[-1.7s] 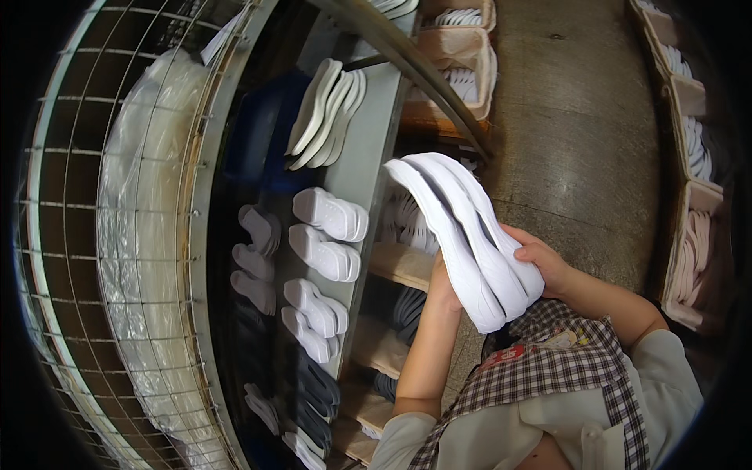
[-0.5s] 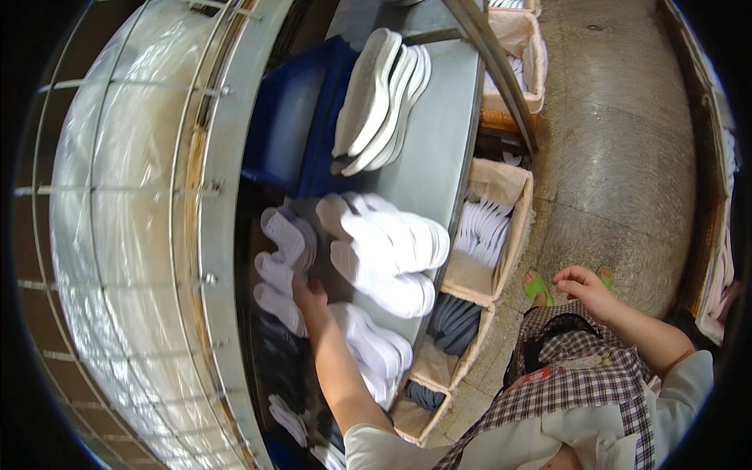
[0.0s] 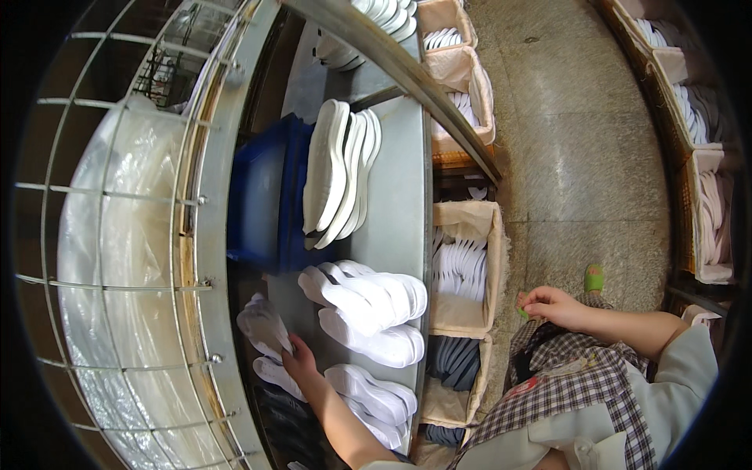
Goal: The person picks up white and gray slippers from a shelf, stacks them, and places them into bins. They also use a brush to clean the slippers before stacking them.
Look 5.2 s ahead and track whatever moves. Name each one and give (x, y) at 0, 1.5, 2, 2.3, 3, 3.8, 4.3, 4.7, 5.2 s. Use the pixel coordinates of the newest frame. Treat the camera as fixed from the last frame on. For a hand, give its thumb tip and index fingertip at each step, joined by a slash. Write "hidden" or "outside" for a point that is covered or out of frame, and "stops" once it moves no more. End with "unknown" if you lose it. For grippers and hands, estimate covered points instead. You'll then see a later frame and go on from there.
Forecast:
stack of white slipper soles: (264, 327) (611, 264) (598, 266) (603, 266) (597, 263) (606, 287) (603, 267) (601, 262) (593, 271)
left hand: (284, 342)/(284, 333) (559, 292)/(541, 248) (532, 279)/(544, 251) (534, 278)/(559, 248) (554, 276)/(546, 247) (554, 270)/(563, 234) (542, 277)/(555, 249) (550, 278)/(557, 253) (536, 289)/(550, 280)
right hand: (527, 310)/(523, 309) (624, 301)/(594, 248) (621, 285)/(587, 246) (622, 269)/(585, 242) (615, 300)/(592, 240) (605, 270)/(593, 235) (643, 270)/(600, 230) (638, 259)/(596, 228) (634, 233)/(598, 230)

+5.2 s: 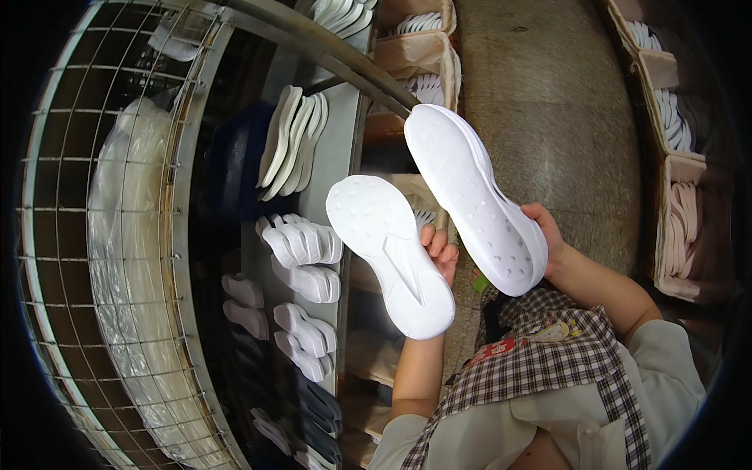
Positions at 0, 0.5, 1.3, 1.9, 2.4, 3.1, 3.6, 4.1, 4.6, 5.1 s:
stack of white slipper soles: (290, 240) (290, 240) (291, 243) (486, 174) (570, 105) (420, 57) (426, 102) (436, 92) (431, 87) (431, 87)
stack of white slipper soles: (435, 229) (353, 324) (297, 286) (436, 208) (477, 109) (412, 99) (389, 77) (414, 94) stops
stack of white slipper soles: (327, 243) (327, 243) (332, 244) (507, 204) (549, 111) (433, 54) (441, 96) (446, 90) (441, 79) (441, 79)
stack of white slipper soles: (308, 281) (308, 281) (331, 285) (466, 244) (505, 131) (442, 99) (409, 74) (421, 89) stops
left hand: (403, 242)/(415, 236) (352, 316)/(366, 301) (292, 289)/(303, 277) (434, 222)/(421, 210) (469, 112)/(476, 115) (417, 117)/(426, 124) (389, 84)/(385, 94) (418, 107)/(405, 93) (423, 110)/(408, 100) (441, 127)/(436, 130)
right hand: (521, 210)/(481, 202) (425, 274)/(409, 249) (277, 228)/(293, 241) (500, 170)/(500, 154) (578, 89)/(567, 100) (418, 52)/(409, 61) (422, 110)/(417, 111) (430, 109)/(425, 109) (449, 98)/(448, 98) (513, 105)/(510, 108)

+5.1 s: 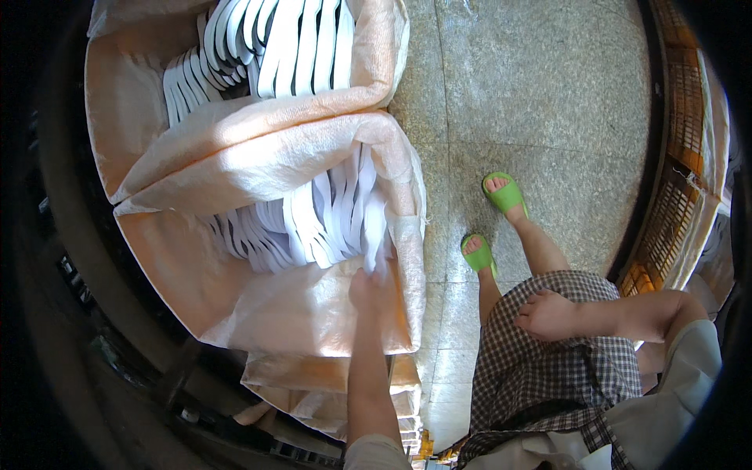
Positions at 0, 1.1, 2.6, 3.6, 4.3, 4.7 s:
left hand: (378, 271)/(370, 274) (505, 309)/(497, 289) outside outside outside outside
right hand: (532, 333)/(524, 323) (540, 373)/(543, 363) (516, 429)/(513, 421) (479, 455)/(476, 450) outside outside

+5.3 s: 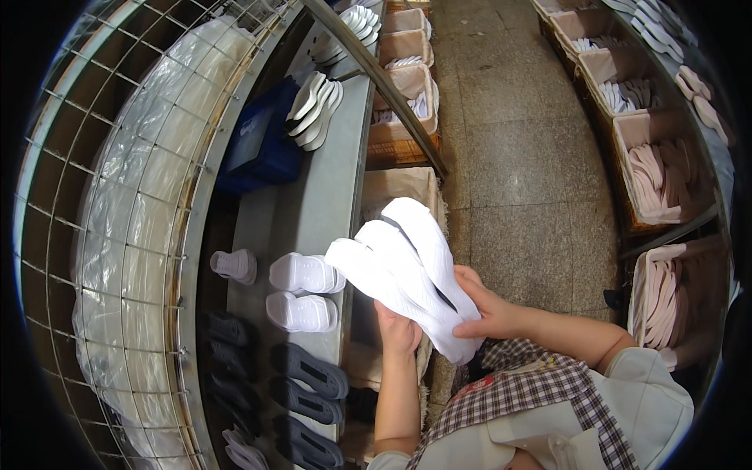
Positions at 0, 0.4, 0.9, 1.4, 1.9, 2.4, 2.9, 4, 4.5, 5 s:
stack of white slipper soles: (409, 277) (416, 281) (427, 286) (439, 291) (434, 303) (423, 303) (403, 309) (410, 329) (268, 339) (286, 316)
left hand: (408, 295)/(392, 267) (417, 301)/(390, 270) (415, 311)/(402, 284) (417, 315)/(406, 296) (416, 290)/(426, 272) (422, 300)/(422, 284) (392, 321)/(404, 297) (393, 326)/(384, 317) (262, 335)/(267, 315) (270, 326)/(288, 322)
right hand: (453, 337)/(440, 271) (465, 339)/(452, 273) (473, 340)/(454, 281) (476, 338)/(456, 286) (478, 285)/(452, 272) (472, 336)/(452, 289) (476, 295)/(445, 273) (451, 327)/(423, 315) (409, 338)/(395, 328) (444, 325)/(441, 327)

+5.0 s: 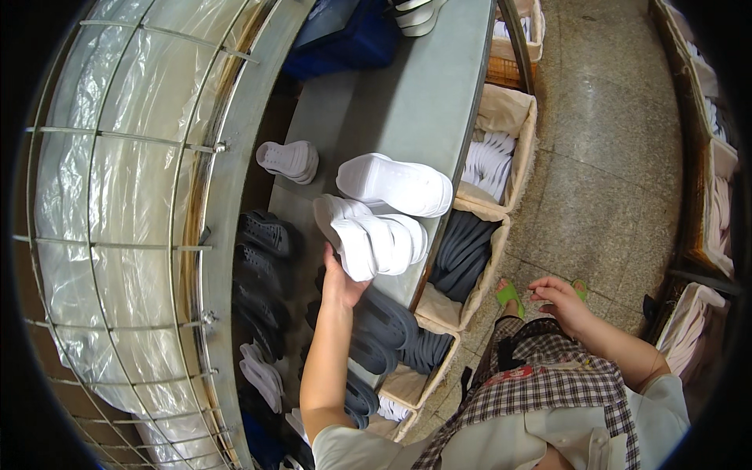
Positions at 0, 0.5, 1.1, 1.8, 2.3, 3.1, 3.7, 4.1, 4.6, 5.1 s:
stack of white slipper soles: (288, 161) (290, 160) (313, 124) (614, 247) (604, 263) (590, 259) (593, 264) (583, 276) (604, 292) (612, 280)
left hand: (325, 242)/(347, 239) (305, 173)/(292, 169) (281, 181)/(303, 164) (577, 244)/(570, 216) (587, 241)/(590, 216) (571, 242)/(587, 230) (561, 248)/(565, 215) (540, 252)/(539, 217) (571, 265)/(580, 246) (571, 273)/(570, 244)
right hand: (540, 289)/(533, 288) (544, 280)/(541, 279) (532, 249)/(527, 226) (611, 316)/(603, 227) (611, 322)/(613, 241) (615, 263)/(590, 230) (602, 332)/(599, 261) (596, 318)/(604, 259) (618, 277)/(615, 252) (625, 305)/(607, 271)

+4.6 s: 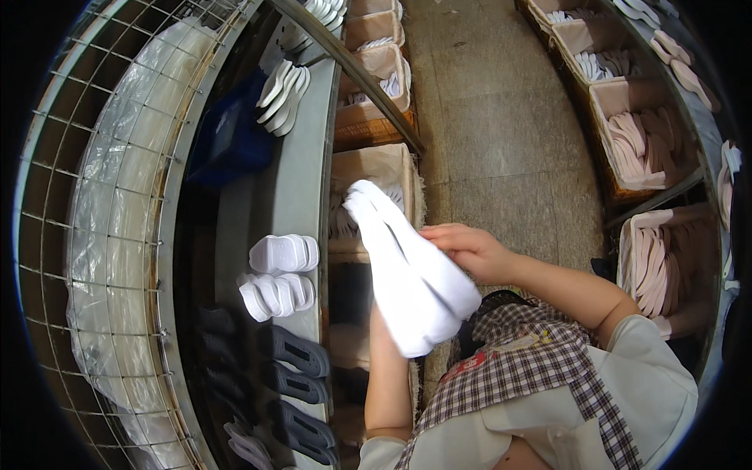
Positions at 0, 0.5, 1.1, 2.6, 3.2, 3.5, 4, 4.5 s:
stack of white slipper soles: (266, 296) (266, 296) (266, 296) (266, 296) (266, 296) (266, 296) (278, 305) (338, 305)
stack of white slipper soles: (409, 270) (403, 260) (398, 267) (397, 264) (405, 278) (336, 242) (269, 255) (370, 259)
stack of white slipper soles: (283, 254) (283, 254) (283, 254) (283, 254) (283, 254) (283, 254) (305, 250) (410, 282)
stack of white slipper soles: (300, 291) (300, 291) (300, 291) (300, 291) (300, 291) (300, 291) (322, 297) (381, 336)
left hand: (394, 264)/(406, 248) (397, 270)/(397, 250) (390, 279)/(392, 256) (349, 288)/(373, 250) (400, 274)/(400, 262) (317, 326)/(290, 319) (260, 309)/(278, 293) (327, 309)/(340, 296)
right hand: (445, 256)/(420, 238) (452, 274)/(431, 256) (464, 287)/(439, 265) (480, 240)/(441, 247) (429, 278)/(418, 253) (340, 236)/(337, 216) (244, 249)/(257, 256) (360, 239)/(372, 254)

